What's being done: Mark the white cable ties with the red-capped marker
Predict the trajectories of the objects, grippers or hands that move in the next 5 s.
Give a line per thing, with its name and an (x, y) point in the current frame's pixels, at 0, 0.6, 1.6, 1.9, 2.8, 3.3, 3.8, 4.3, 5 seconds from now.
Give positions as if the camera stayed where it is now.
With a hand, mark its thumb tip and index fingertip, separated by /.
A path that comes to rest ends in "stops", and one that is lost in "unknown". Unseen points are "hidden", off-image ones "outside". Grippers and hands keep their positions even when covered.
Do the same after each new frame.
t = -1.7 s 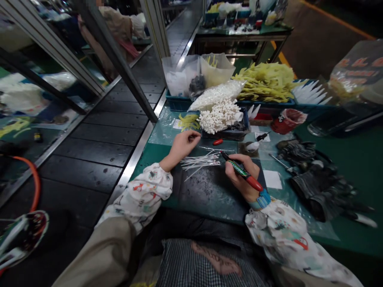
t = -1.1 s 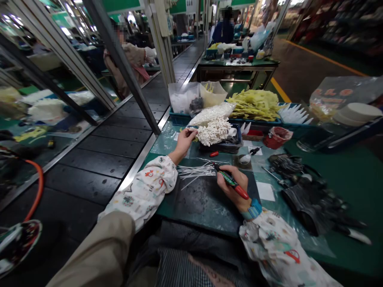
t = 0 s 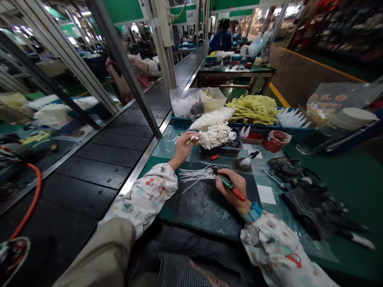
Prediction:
red and green marker: (229, 184) (239, 179) (231, 176) (232, 173) stops
bunch of white cable ties: (193, 139) (199, 149) (210, 168) stops
left hand: (199, 138)/(199, 138) (201, 148)/(203, 151) (211, 171)/(213, 178) (211, 171)/(209, 181) (212, 172)/(208, 183) (212, 171)/(208, 181) (213, 172)/(209, 183) stops
right hand: (218, 177)/(217, 174) (228, 171)/(229, 161) (219, 171)/(221, 164) (216, 169)/(223, 165) (215, 171)/(222, 165) (215, 170)/(224, 165) (213, 171)/(223, 167) (214, 170)/(225, 166) (215, 169)/(225, 165)

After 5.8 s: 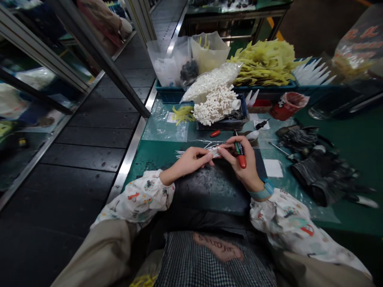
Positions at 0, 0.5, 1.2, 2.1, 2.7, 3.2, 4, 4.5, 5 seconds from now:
red and green marker: (239, 151) (236, 151) (239, 166) (241, 154) (234, 154) (233, 156) (236, 155) stops
bunch of white cable ties: (212, 151) (210, 149) (205, 147) (208, 149) (208, 153) (204, 149) stops
left hand: (217, 155)/(214, 165) (214, 150)/(210, 160) (211, 148)/(206, 159) (212, 150)/(209, 159) (213, 153)/(213, 160) (210, 146)/(213, 153) (217, 158)/(208, 169) (215, 156)/(217, 166) (216, 155)/(211, 163)
right hand: (218, 150)/(227, 143) (216, 151)/(225, 143) (223, 158)/(224, 151) (228, 146)/(228, 139) (216, 149)/(225, 148) stops

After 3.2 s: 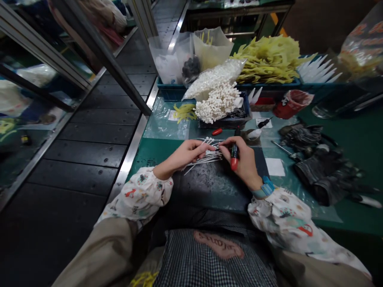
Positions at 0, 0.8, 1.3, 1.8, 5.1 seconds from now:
bunch of white cable ties: (207, 147) (207, 149) (207, 148) (209, 148) (163, 182)
left hand: (212, 144)/(214, 152) (219, 156)/(209, 167) (216, 154)/(218, 164) (218, 154)/(212, 161) (20, 253)/(9, 251)

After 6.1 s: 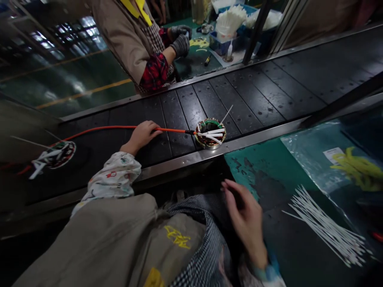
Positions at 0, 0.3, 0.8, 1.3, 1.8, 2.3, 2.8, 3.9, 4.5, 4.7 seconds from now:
motor stator with orange cable: (210, 133) (209, 134) (226, 127) (232, 126) (226, 128) (222, 124) (203, 124) (200, 131) (208, 132) (207, 132)
left hand: (161, 132)/(159, 132) (145, 122)/(146, 127) (187, 155)/(194, 155) (196, 122)/(193, 127) (228, 121)/(237, 115) (228, 121)/(229, 118) (199, 123)/(194, 112) (207, 136)/(202, 123) (214, 136)/(215, 125) (215, 137)/(213, 124)
right hand: (227, 193)/(225, 183) (199, 167)/(207, 148) (231, 154)/(233, 147) (222, 151)/(226, 147) (220, 152)/(224, 147) (216, 151)/(221, 142) (210, 154)/(213, 140) (203, 166)/(211, 155) (199, 166)/(209, 158) (198, 166)/(207, 158)

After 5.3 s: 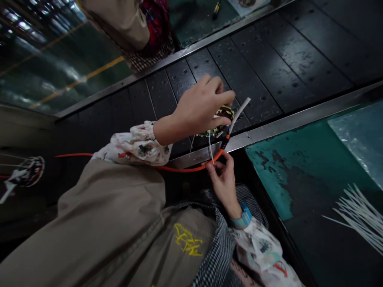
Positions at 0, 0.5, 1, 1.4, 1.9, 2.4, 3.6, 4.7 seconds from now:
motor stator with orange cable: (215, 120) (210, 125) (208, 125) (207, 118) (199, 123) (194, 127) (183, 131) (167, 132)
left hand: (225, 126)/(227, 108) (211, 136)/(221, 103) (204, 129)/(218, 103) (208, 125)/(224, 103) (206, 126)/(216, 113) (199, 130)/(205, 118) (196, 132)/(198, 120) (151, 103)/(154, 101)
right hand: (207, 164)/(218, 152) (203, 167)/(213, 154) (198, 168)/(208, 155) (195, 167)/(206, 155) (207, 167)/(213, 155) (217, 170)/(222, 160) (221, 173)/(223, 163) (238, 173)/(241, 165)

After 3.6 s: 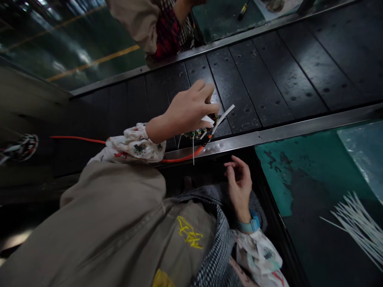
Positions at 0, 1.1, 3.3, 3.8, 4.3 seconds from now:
motor stator with orange cable: (199, 121) (184, 120) (169, 116) (166, 117) (159, 121)
left hand: (213, 123)/(216, 113) (175, 89)/(175, 89) (165, 105)/(166, 101) (163, 107)/(162, 102) (141, 134)/(139, 141)
right hand: (229, 166)/(231, 158) (246, 168)/(250, 161) unknown

